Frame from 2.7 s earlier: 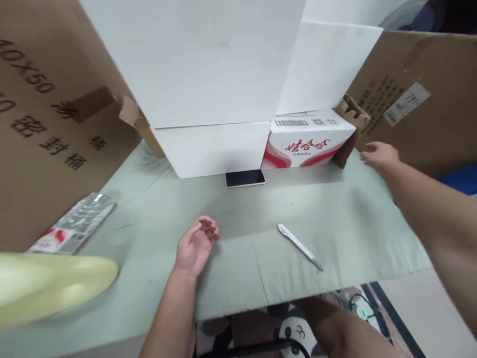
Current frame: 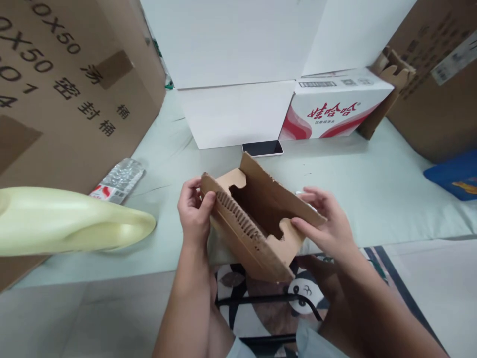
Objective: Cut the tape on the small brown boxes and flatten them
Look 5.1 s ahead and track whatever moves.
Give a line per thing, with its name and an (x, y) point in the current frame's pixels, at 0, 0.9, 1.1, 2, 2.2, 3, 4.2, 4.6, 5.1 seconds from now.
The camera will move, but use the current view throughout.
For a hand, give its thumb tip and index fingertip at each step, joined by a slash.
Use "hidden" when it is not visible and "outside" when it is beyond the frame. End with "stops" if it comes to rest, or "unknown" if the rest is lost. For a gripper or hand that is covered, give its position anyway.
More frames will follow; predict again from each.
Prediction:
small brown cardboard box: (257, 219) (238, 162) (288, 149) (281, 187) (281, 189) (283, 194) (276, 190) (295, 186) (280, 174)
white utility knife: (314, 211) (314, 211) (314, 211) (314, 211) (314, 211) (382, 185) (415, 249) (335, 207) (353, 208)
left hand: (213, 190)/(203, 180) (196, 187)/(211, 182) (237, 189)/(252, 193) (246, 191)/(241, 189) (261, 215)/(268, 193) (258, 210)/(272, 197) (257, 202)/(262, 185) (282, 227)/(281, 208) unknown
right hand: (290, 222)/(296, 191) (296, 244)/(280, 206) (319, 229)/(322, 188) (301, 222)/(294, 205) (289, 234)/(278, 220) (359, 190)/(360, 188) (376, 224)/(378, 228) (306, 204)/(308, 187) (295, 205)/(294, 185)

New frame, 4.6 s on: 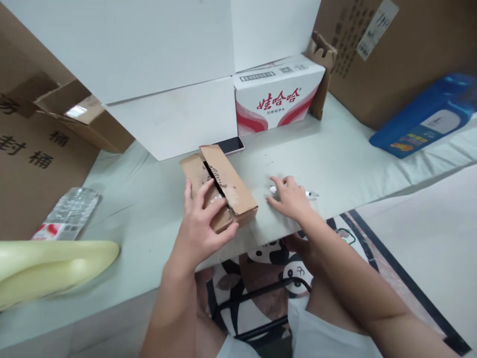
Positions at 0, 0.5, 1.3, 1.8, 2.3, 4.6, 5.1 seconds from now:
small brown cardboard box: (220, 186) (227, 174) (225, 178) (235, 188) (214, 193) hidden (315, 83)
right hand: (270, 195)/(270, 178) (253, 200)/(251, 180) (267, 184)/(266, 180) (280, 178)/(272, 172) (278, 177)/(275, 170) unknown

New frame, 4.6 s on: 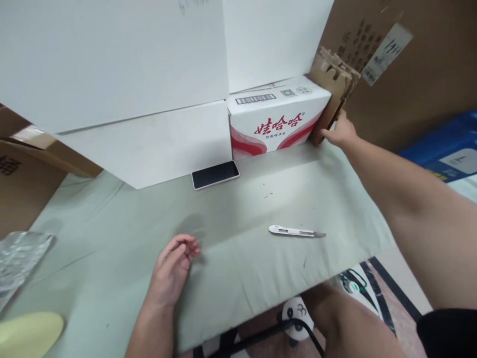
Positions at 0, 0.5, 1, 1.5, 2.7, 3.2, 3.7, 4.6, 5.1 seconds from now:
small brown cardboard box: (52, 151) (52, 151) (40, 154) (95, 305) (210, 281) (185, 239) (221, 259) (219, 265) (216, 262)
white utility knife: (296, 232) (296, 232) (296, 232) (296, 232) (296, 232) (296, 232) (296, 232) (341, 232) (270, 276)
left hand: (187, 245)/(187, 243) (101, 310)/(104, 318) (25, 348)/outside outside (159, 274)/(168, 249) (105, 277)/(132, 252) (185, 260)/(190, 253) (197, 288)/(210, 256) (199, 293)/(210, 258)

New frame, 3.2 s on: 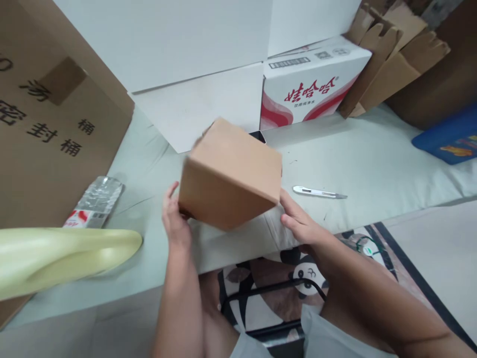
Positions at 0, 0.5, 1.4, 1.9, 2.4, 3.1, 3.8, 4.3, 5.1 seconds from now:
small brown cardboard box: (231, 174) (259, 190) (258, 192) (256, 191) (255, 191) (254, 191) (255, 190) (230, 183) (260, 173)
white utility knife: (318, 192) (318, 192) (369, 164) (303, 193) (302, 202) (300, 211) (365, 230) (319, 193) (343, 185)
left hand: (175, 195)/(186, 188) (225, 198)/(226, 197) (243, 206)/(250, 189) (244, 208)/(250, 190) (243, 209)/(250, 191) (243, 208)/(249, 190) (242, 208)/(246, 187) (204, 198)/(204, 181) (245, 212)/(228, 189)
right hand: (279, 221)/(262, 191) (286, 207)/(274, 194) (344, 169)/(355, 161) (291, 197)/(297, 195) (289, 196)/(286, 200) (288, 202)/(282, 209) (338, 206)/(330, 220) (292, 196)/(289, 181) (280, 200)/(288, 181)

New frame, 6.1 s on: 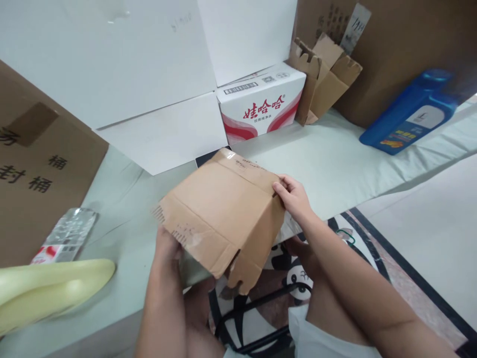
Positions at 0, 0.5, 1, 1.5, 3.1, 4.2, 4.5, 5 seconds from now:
small brown cardboard box: (226, 217) (214, 193) (433, 120) (361, 71) hidden hidden hidden (322, 94)
small brown cardboard box: hidden hidden hidden hidden (90, 151) (90, 151) (90, 153) (142, 239)
left hand: (179, 211)/(184, 214) (163, 210)/(176, 203) (177, 207)/(180, 203) (187, 205)/(192, 203) (190, 201)/(197, 203) (71, 269)/(106, 274) (51, 279)/(94, 280) (75, 265)/(82, 263)
right hand: (272, 184)/(269, 183) (262, 198)/(256, 191) (417, 160)/(423, 153) (353, 105)/(357, 101) unknown

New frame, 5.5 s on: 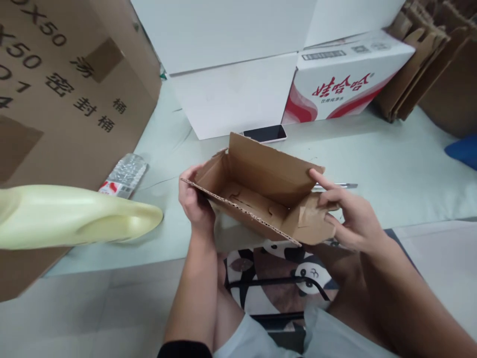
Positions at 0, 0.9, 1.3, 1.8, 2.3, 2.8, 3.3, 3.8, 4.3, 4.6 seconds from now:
small brown cardboard box: (257, 191) (266, 194) (249, 162) (293, 176) (285, 181) (286, 181) (285, 182) (285, 181) stops
white utility knife: (334, 186) (334, 186) (334, 186) (334, 186) (334, 186) (339, 175) (394, 219) (366, 226) (424, 252) (336, 193)
left hand: (188, 184)/(201, 170) (223, 183)/(228, 173) (196, 174)/(215, 176) (266, 199)/(264, 209) (271, 200)/(275, 181) (273, 197)/(279, 181) (274, 201)/(276, 181) (274, 202)/(275, 182) (273, 201)/(275, 181) (267, 195)/(267, 173)

